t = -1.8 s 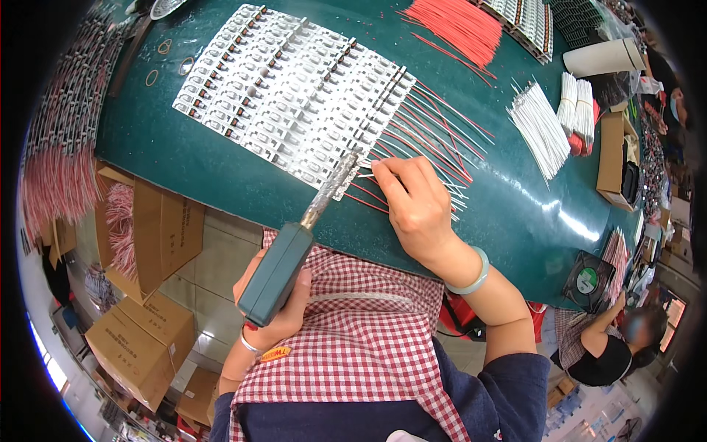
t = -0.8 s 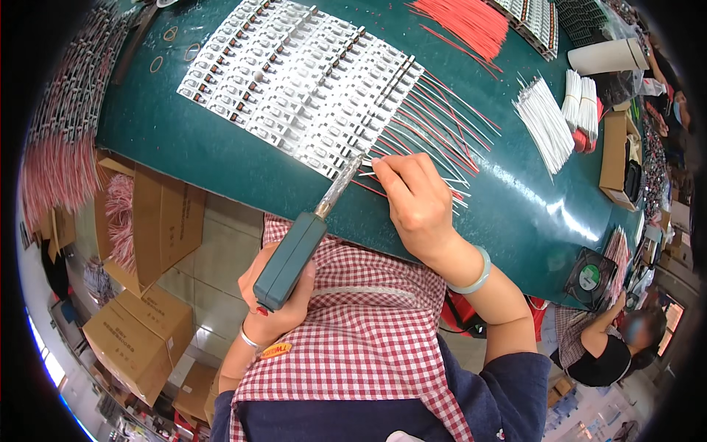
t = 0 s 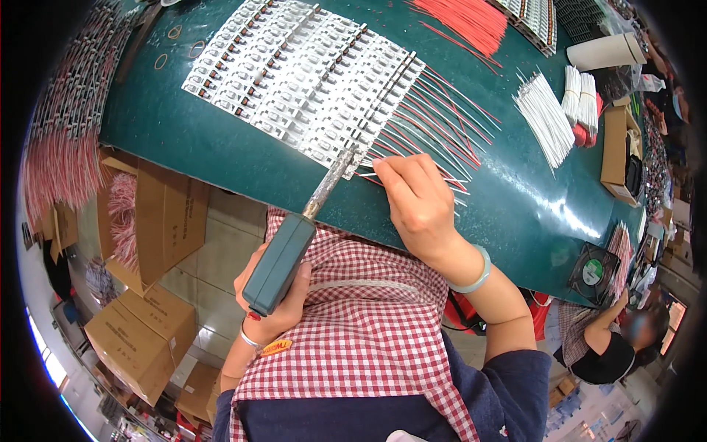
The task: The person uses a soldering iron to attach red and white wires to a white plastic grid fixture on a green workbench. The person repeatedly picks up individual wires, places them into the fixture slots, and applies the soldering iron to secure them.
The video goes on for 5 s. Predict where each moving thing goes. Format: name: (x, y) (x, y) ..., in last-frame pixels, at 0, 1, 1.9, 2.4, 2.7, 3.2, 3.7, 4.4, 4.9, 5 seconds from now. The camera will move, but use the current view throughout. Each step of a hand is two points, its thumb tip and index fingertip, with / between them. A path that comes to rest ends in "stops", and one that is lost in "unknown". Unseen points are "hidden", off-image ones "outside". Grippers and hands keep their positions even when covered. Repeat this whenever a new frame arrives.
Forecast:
green soldering gun: (293, 234) (297, 236) (299, 245) (293, 247) (289, 251) (294, 253) (289, 255) (252, 239) (268, 238) (268, 237)
small bunch of white wires: (418, 179) (416, 179) (412, 186) (411, 185) (409, 188) (405, 192) (405, 193) (364, 159) (356, 159) (357, 160)
left hand: (304, 270)/(293, 252) (305, 271)/(296, 258) (305, 276)/(295, 261) (300, 279)/(293, 268) (298, 282)/(289, 268) (299, 283)/(290, 268) (297, 284)/(289, 272) (273, 267)/(260, 252) (278, 272)/(269, 256) (276, 270)/(269, 255)
right hand: (387, 180)/(382, 162) (386, 180)/(377, 164) (383, 189)/(372, 175) (381, 190)/(373, 174) (379, 196)/(373, 174) (375, 201)/(369, 178) (376, 201)/(369, 178) (340, 165)/(324, 151) (331, 174)/(319, 152) (331, 174)/(318, 151)

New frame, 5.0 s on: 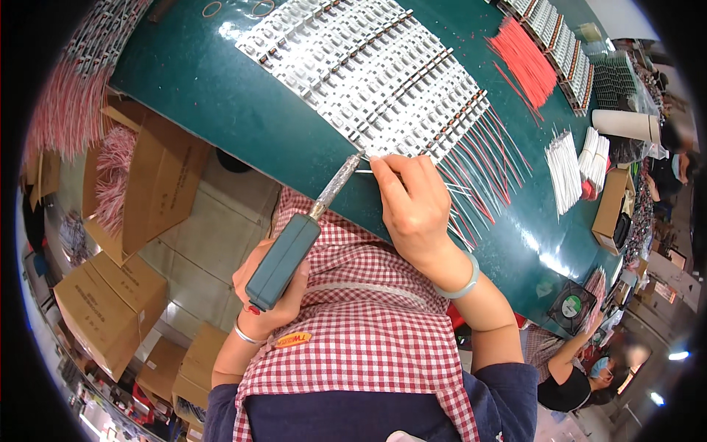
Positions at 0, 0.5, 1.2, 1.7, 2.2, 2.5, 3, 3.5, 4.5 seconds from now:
green soldering gun: (296, 233) (286, 239) (298, 228) (300, 223) (289, 227) (295, 222) (304, 218) (304, 217) (307, 208)
small bunch of white wires: (413, 177) (413, 177) (418, 172) (419, 172) (430, 166) (429, 164) (427, 164) (427, 164) (430, 158)
left hand: (299, 268)/(295, 253) (296, 271)/(290, 256) (302, 265)/(295, 247) (303, 260)/(296, 244) (300, 261)/(291, 241) (303, 258)/(295, 239) (309, 255)/(302, 236) (307, 255)/(301, 239) (311, 245)/(306, 226)
right hand: (383, 184)/(378, 159) (385, 176)/(378, 160) (393, 174)/(389, 150) (393, 174)/(391, 151) (406, 169)/(399, 140) (406, 165)/(399, 143) (404, 161)/(397, 144) (399, 167)/(396, 144) (404, 151)/(403, 137)

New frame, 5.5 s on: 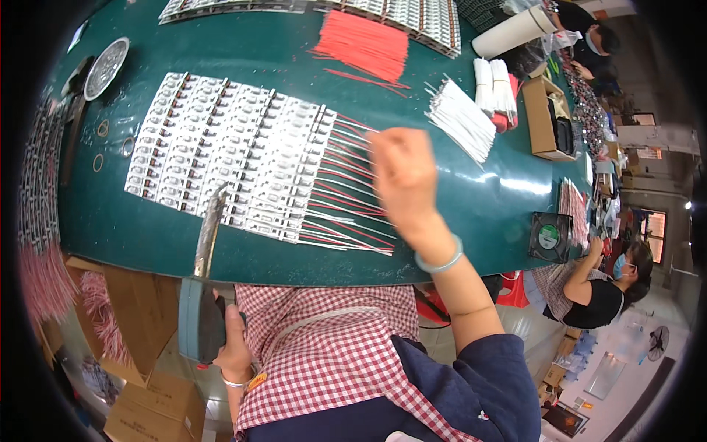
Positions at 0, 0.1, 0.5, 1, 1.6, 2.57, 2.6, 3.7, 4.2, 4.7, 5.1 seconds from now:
green soldering gun: (198, 290) (195, 282) (194, 279) (196, 280) (208, 281) (232, 267) (232, 267) (222, 266) (229, 263) (235, 263) (225, 271)
bunch of white wires: hidden hidden (453, 130) (455, 117) (340, 171) (324, 194) (323, 194) (321, 177) stops
left hand: (226, 307)/(209, 290) (221, 302)/(203, 286) (223, 302)/(205, 283) (224, 303)/(203, 287) (238, 307)/(217, 290) (249, 300)/(238, 289) (250, 299)/(238, 288) (244, 297)/(228, 285) (246, 297)/(232, 282) (247, 299)/(235, 285) (244, 303)/(231, 288)
right hand: (376, 148)/(374, 141) (435, 139)/(437, 125) (448, 128)/(449, 124) (440, 122)/(433, 116) (312, 183)/(292, 169) (301, 205)/(282, 182) (301, 204)/(282, 182) (300, 193)/(281, 168) (294, 197)/(278, 174) stops

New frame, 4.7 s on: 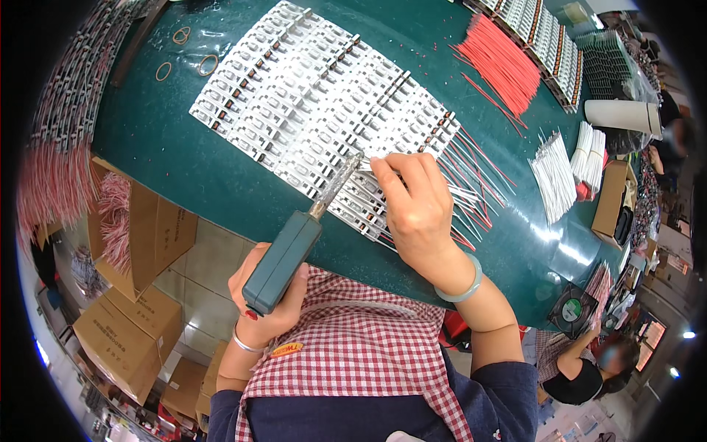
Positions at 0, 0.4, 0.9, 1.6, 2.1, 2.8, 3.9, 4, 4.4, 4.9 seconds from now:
green soldering gun: (298, 230) (284, 235) (300, 220) (291, 225) (305, 218) (249, 193) (299, 211) (299, 212) (302, 214) (288, 217)
bunch of white wires: (422, 182) (423, 182) (427, 175) (427, 175) (426, 175) (436, 178) stops
left hand: (299, 270)/(292, 254) (294, 274)/(288, 255) (302, 264)/(293, 244) (294, 271)/(287, 251) (301, 263)/(294, 246) (267, 254)/(246, 214) (298, 259)/(290, 239) (297, 260)/(290, 239) (298, 262)/(292, 244) (293, 269)/(281, 244)
right hand: (387, 189)/(381, 161) (385, 188)/(379, 161) (392, 181)/(388, 151) (390, 181)/(385, 153) (390, 180)/(386, 153) (399, 186)/(394, 154) (405, 171)/(394, 147) (404, 173)/(394, 147) (404, 173)/(392, 148) (397, 182)/(394, 152)

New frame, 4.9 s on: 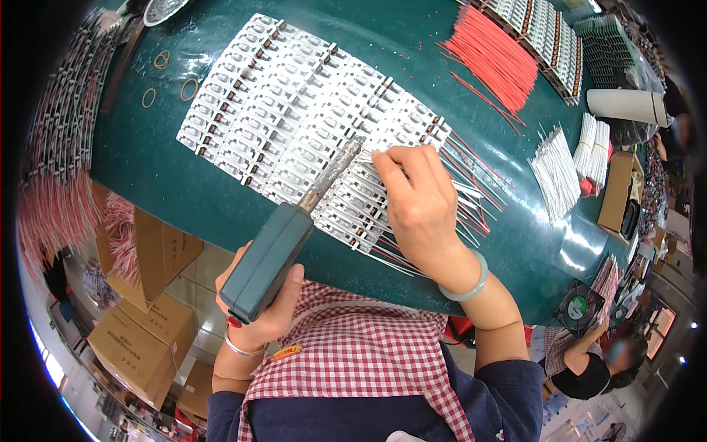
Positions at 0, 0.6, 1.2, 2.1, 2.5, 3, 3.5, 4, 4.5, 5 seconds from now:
green soldering gun: (286, 223) (294, 215) (297, 216) (300, 209) (309, 207) (296, 208) (306, 198) (313, 194) (296, 196) (317, 180)
bunch of white wires: (424, 176) (428, 168) (428, 169) (432, 162) (432, 163) (433, 164) (436, 153) (436, 152) (438, 153) (442, 146)
left hand: (293, 271)/(281, 249) (297, 264)/(290, 243) (297, 264)/(290, 246) (301, 259)/(295, 238) (304, 258)/(297, 238) (299, 260)/(291, 239) (304, 252)/(298, 229) (306, 249)/(300, 229) (300, 251)/(290, 225) (312, 236)/(307, 215)
right hand: (389, 184)/(384, 155) (396, 175)/(389, 145) (395, 177)/(389, 149) (397, 166)/(394, 139) (395, 169)/(393, 141) (395, 170)/(393, 142) (403, 153)/(396, 131) (398, 157)/(396, 131) (403, 151)/(395, 131) (409, 141)/(402, 121)

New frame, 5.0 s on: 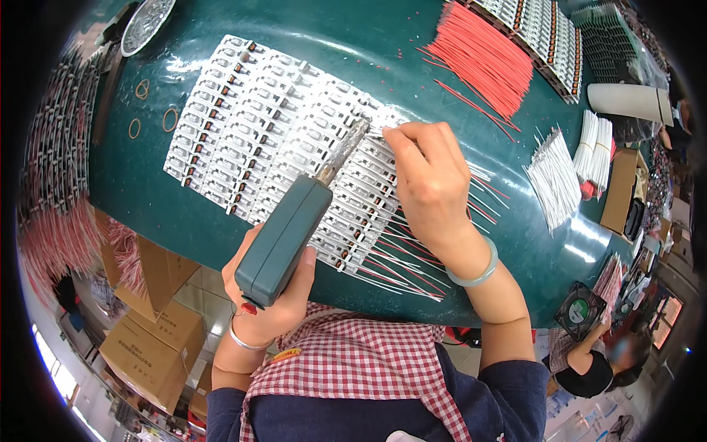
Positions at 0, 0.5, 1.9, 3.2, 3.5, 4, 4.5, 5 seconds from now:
green soldering gun: (307, 197) (306, 197) (317, 180) (240, 155) (218, 157) (225, 160) (229, 171) (211, 167)
bunch of red wires: hidden hidden hidden hidden (453, 65) (450, 65) (473, 61) (460, 76)
left hand: (305, 252)/(299, 232) (304, 253)/(294, 231) (313, 237)/(307, 219) (258, 199)/(236, 175) (257, 204)/(232, 173) (262, 206)/(244, 190) (264, 220)/(239, 195) (249, 219)/(218, 188)
right hand: (400, 150)/(391, 131) (401, 152)/(389, 130) (406, 142)/(396, 121) (513, 151)/(518, 136) (451, 70)/(458, 57) (448, 64)/(452, 65) (492, 74)/(490, 64) (447, 83)/(444, 80)

